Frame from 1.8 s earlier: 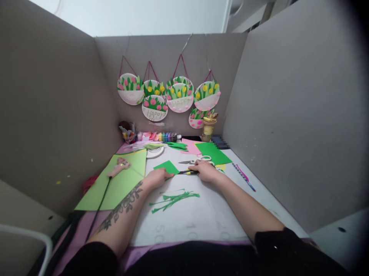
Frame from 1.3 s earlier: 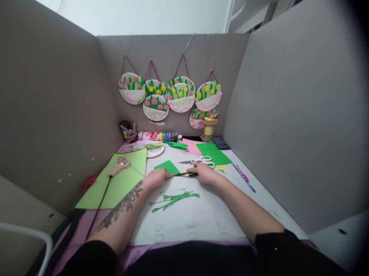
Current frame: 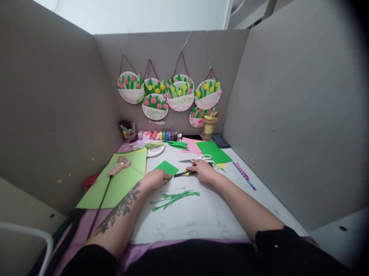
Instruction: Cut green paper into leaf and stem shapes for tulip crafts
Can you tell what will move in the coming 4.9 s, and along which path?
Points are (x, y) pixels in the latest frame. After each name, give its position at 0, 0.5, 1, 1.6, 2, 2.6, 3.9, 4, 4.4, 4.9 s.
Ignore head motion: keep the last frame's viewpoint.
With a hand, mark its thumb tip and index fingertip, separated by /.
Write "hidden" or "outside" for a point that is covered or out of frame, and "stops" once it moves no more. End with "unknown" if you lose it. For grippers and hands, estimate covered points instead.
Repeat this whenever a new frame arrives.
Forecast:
black and yellow utility knife: (188, 173) (188, 167) (189, 167) (190, 169) (187, 173) (187, 174) (182, 183) (187, 176) (193, 169) (196, 164)
right hand: (196, 173)/(186, 170) (196, 167)/(187, 162) (197, 167)/(188, 163) (197, 169)/(188, 164) (195, 174)/(185, 169) (196, 174)/(186, 171) (191, 182)/(179, 178) (195, 178)/(184, 172) (201, 174)/(192, 165) (197, 167)/(193, 160)

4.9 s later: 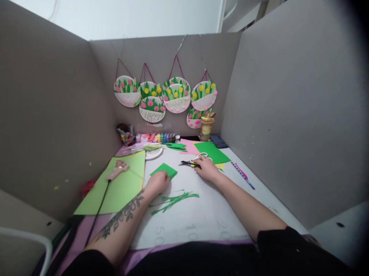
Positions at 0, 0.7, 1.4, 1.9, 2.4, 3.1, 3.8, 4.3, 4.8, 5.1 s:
white-handled scissors: (198, 157) (198, 157) (198, 157) (198, 160) (197, 160) (182, 165) (176, 177) stops
narrow green paper leaf strip: (170, 169) (179, 172) (172, 168) (165, 165) (163, 164) (154, 160) stops
left hand: (168, 177)/(167, 181) (172, 173)/(172, 178) (176, 172)/(174, 178) (168, 167)/(166, 173) (167, 166)/(164, 172) (161, 162)/(159, 165) (160, 163)/(157, 167) stops
right hand: (195, 168)/(192, 162) (187, 169)/(189, 172) (181, 175)/(182, 178) (205, 160)/(201, 156) (205, 163)/(204, 160) (185, 180)/(186, 179) (181, 191)/(181, 188) stops

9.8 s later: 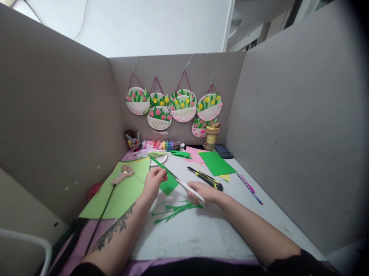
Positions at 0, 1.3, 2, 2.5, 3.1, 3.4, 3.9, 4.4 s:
narrow green paper leaf strip: (161, 166) (163, 167) (164, 168) (165, 169) (165, 170) (165, 170) stops

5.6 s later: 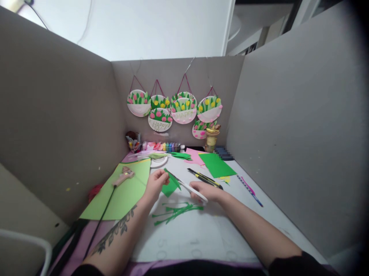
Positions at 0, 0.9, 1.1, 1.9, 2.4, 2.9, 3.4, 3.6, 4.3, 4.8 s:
white-handled scissors: (186, 186) (187, 186) (187, 185) (188, 185) (190, 180) (191, 173) (192, 173) (189, 174) (187, 182) (186, 182)
narrow green paper leaf strip: (170, 176) (171, 176) (171, 177) (172, 179) (173, 181) (172, 178) (178, 177) (177, 180) (166, 174) (171, 176)
left hand: (169, 174)/(166, 178) (169, 175)/(167, 179) (168, 174)/(167, 178) (170, 175)/(168, 180) (171, 175)/(169, 179) (166, 172)/(165, 175) (178, 178)/(176, 179) (184, 184)/(180, 189) (170, 173)/(169, 179) (178, 178)/(173, 186)
right hand: (194, 198)/(193, 195) (196, 199)/(195, 194) (196, 198)/(195, 194) (197, 199)/(196, 193) (193, 190)/(196, 188) (188, 183)/(192, 182) (186, 185)/(190, 180) (184, 188)/(189, 182) (194, 187)/(196, 184) (195, 186)/(196, 185)

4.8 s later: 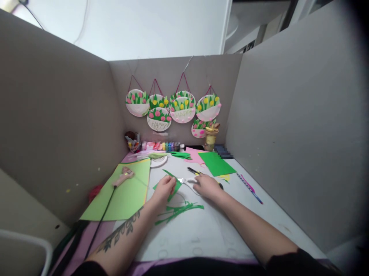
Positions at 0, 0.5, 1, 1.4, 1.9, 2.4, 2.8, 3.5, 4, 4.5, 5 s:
narrow green paper leaf strip: (171, 176) (187, 189) (186, 185) (186, 185) (187, 188) (186, 187) (191, 183) (191, 179) (191, 179) (188, 179) (184, 182)
left hand: (178, 177)/(173, 185) (189, 194)/(183, 199) (190, 191)/(188, 195) (189, 190)/(188, 196) (185, 193)/(186, 200) (184, 192)/(185, 199) (184, 193)/(185, 199) (184, 188)/(181, 192) (182, 188)/(181, 191) (181, 181)/(182, 183) (182, 183)/(179, 179)
right hand: (195, 185)/(196, 184) (187, 185)/(187, 188) (183, 185)/(187, 187) (184, 185)/(188, 189) (187, 183)/(190, 187) (185, 182)/(189, 186) (193, 173)/(199, 178) (185, 182)/(186, 183) (184, 182)/(189, 188) (184, 184)/(183, 186) (181, 188)/(182, 192)

